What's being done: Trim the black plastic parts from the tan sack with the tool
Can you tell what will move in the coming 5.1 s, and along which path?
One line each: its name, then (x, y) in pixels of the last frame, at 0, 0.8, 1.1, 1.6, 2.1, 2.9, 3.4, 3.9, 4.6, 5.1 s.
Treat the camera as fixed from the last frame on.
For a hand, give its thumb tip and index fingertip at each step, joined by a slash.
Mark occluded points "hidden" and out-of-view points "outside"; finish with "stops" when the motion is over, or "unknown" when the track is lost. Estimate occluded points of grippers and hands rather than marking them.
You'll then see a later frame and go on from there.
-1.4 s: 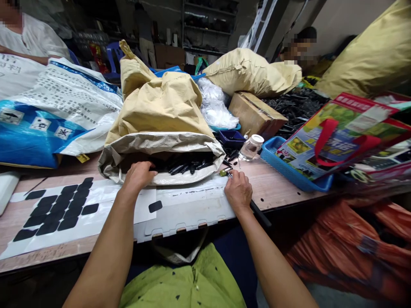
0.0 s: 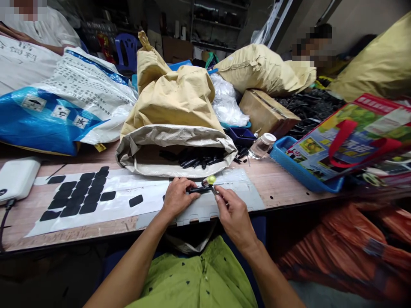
metal trimming tool with yellow-green knob: (211, 183) (215, 184) (244, 172) (244, 172) (243, 171) (243, 171) (243, 171) (238, 175) (200, 189) (213, 185)
bunch of black plastic parts: (198, 190) (199, 189) (199, 190) (215, 245) hidden hidden hidden hidden hidden hidden
left hand: (198, 194)/(197, 189) (197, 193)/(197, 189) (196, 193)/(197, 189) (207, 243)/(209, 243) (205, 203)/(207, 206) (171, 157)/(169, 154) (196, 192)/(197, 186) stops
right hand: (221, 194)/(214, 186) (225, 196)/(217, 185) (249, 182)/(247, 174) (249, 180)/(247, 173) (249, 179)/(247, 172) (249, 179)/(247, 172) (248, 180)/(248, 173) (241, 185)/(238, 179) (208, 198)/(201, 188) (219, 196)/(214, 188)

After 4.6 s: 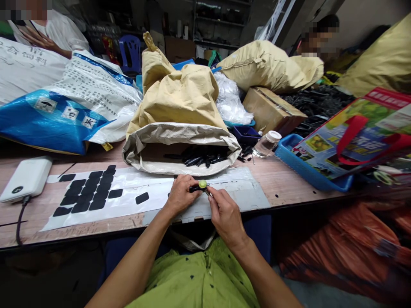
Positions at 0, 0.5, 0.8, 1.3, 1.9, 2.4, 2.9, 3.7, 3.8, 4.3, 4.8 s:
metal trimming tool with yellow-green knob: (204, 187) (218, 183) (215, 183) (211, 185) (250, 171) (251, 170) (250, 170) (251, 169) (251, 169) (251, 170) (206, 181)
bunch of black plastic parts: (196, 187) (199, 187) (199, 188) (199, 187) (199, 188) (205, 234) hidden hidden hidden hidden hidden
left hand: (201, 190)/(202, 187) (200, 191)/(202, 185) (200, 191)/(202, 186) (200, 190)/(202, 185) (200, 190)/(201, 185) (203, 238)/(203, 238) (203, 177)/(202, 184) (198, 186)/(199, 183) stops
right hand: (213, 196)/(206, 186) (224, 194)/(219, 186) (222, 194)/(216, 185) (219, 195)/(212, 185) (256, 178)/(255, 172) (256, 177)/(255, 171) (256, 178)/(255, 172) (256, 178)/(255, 172) (256, 178)/(255, 172) (256, 178)/(255, 171) (215, 192)/(208, 182)

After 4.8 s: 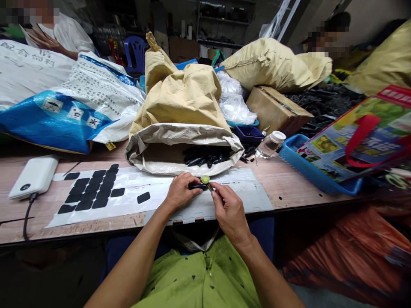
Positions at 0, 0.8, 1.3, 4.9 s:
metal trimming tool with yellow-green knob: (207, 182) (241, 173) (252, 171) (252, 171)
left hand: (200, 189)/(201, 184) (199, 190)/(200, 185) (200, 189)/(201, 185) (185, 155)/(186, 151)
right hand: (215, 193)/(209, 183) (242, 186)/(238, 177) (257, 179)/(256, 173) (257, 179)/(257, 172)

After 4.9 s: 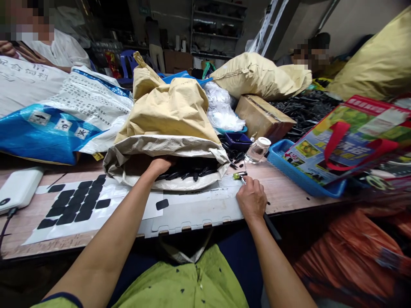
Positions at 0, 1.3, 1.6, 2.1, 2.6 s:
metal trimming tool with yellow-green knob: (240, 176) (245, 177) (219, 192) (193, 193) (197, 195)
left hand: (175, 162)/(175, 158) (189, 200)/(188, 195) stops
right hand: (245, 184)/(245, 178) (248, 188)/(247, 180) (220, 204)/(219, 196) (198, 207)/(193, 195) (205, 207)/(199, 196)

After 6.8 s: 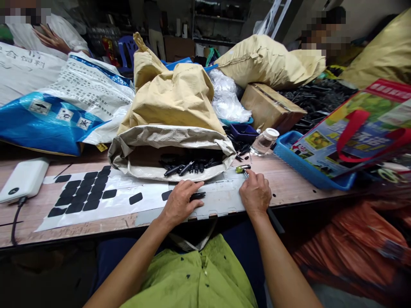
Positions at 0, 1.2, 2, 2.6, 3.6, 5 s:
metal trimming tool with yellow-green knob: (243, 169) (202, 189) (232, 176) (240, 172) (240, 172) (206, 186)
bunch of black plastic parts: (197, 196) (194, 194) (196, 194) (209, 212) hidden hidden
bunch of black plastic parts: hidden hidden hidden hidden (174, 172) (194, 190)
left hand: (201, 199)/(204, 183) (196, 196)/(196, 190) (195, 196)/(196, 191) (203, 214)/(206, 212) (184, 185)/(185, 180) (193, 194)/(194, 189)
right hand: (249, 179)/(247, 171) (209, 203)/(202, 191) (238, 188)/(234, 177) (247, 181)/(244, 174) (246, 182)/(244, 174) (215, 198)/(209, 188)

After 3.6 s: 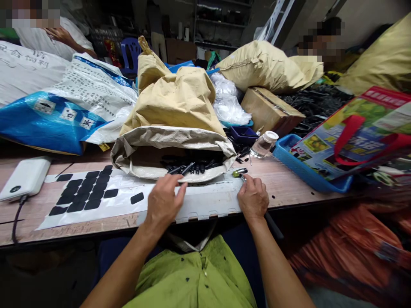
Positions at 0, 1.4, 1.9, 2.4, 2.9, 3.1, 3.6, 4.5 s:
metal trimming tool with yellow-green knob: (240, 174) (208, 187) (198, 191) (216, 181) (240, 170) stops
bunch of black plastic parts: (175, 172) (195, 190) (191, 191) (196, 191) (196, 191) (209, 218) hidden hidden
left hand: (186, 185)/(186, 181) (193, 194)/(195, 189) (193, 193)/(195, 189) (194, 194)/(195, 189) (194, 193)/(195, 189) (201, 217)/(206, 216) (181, 231)/(189, 225) (189, 169)/(185, 168)
right hand: (246, 183)/(244, 175) (216, 198)/(210, 189) (209, 200)/(201, 191) (224, 193)/(218, 183) (246, 179)/(244, 172) stops

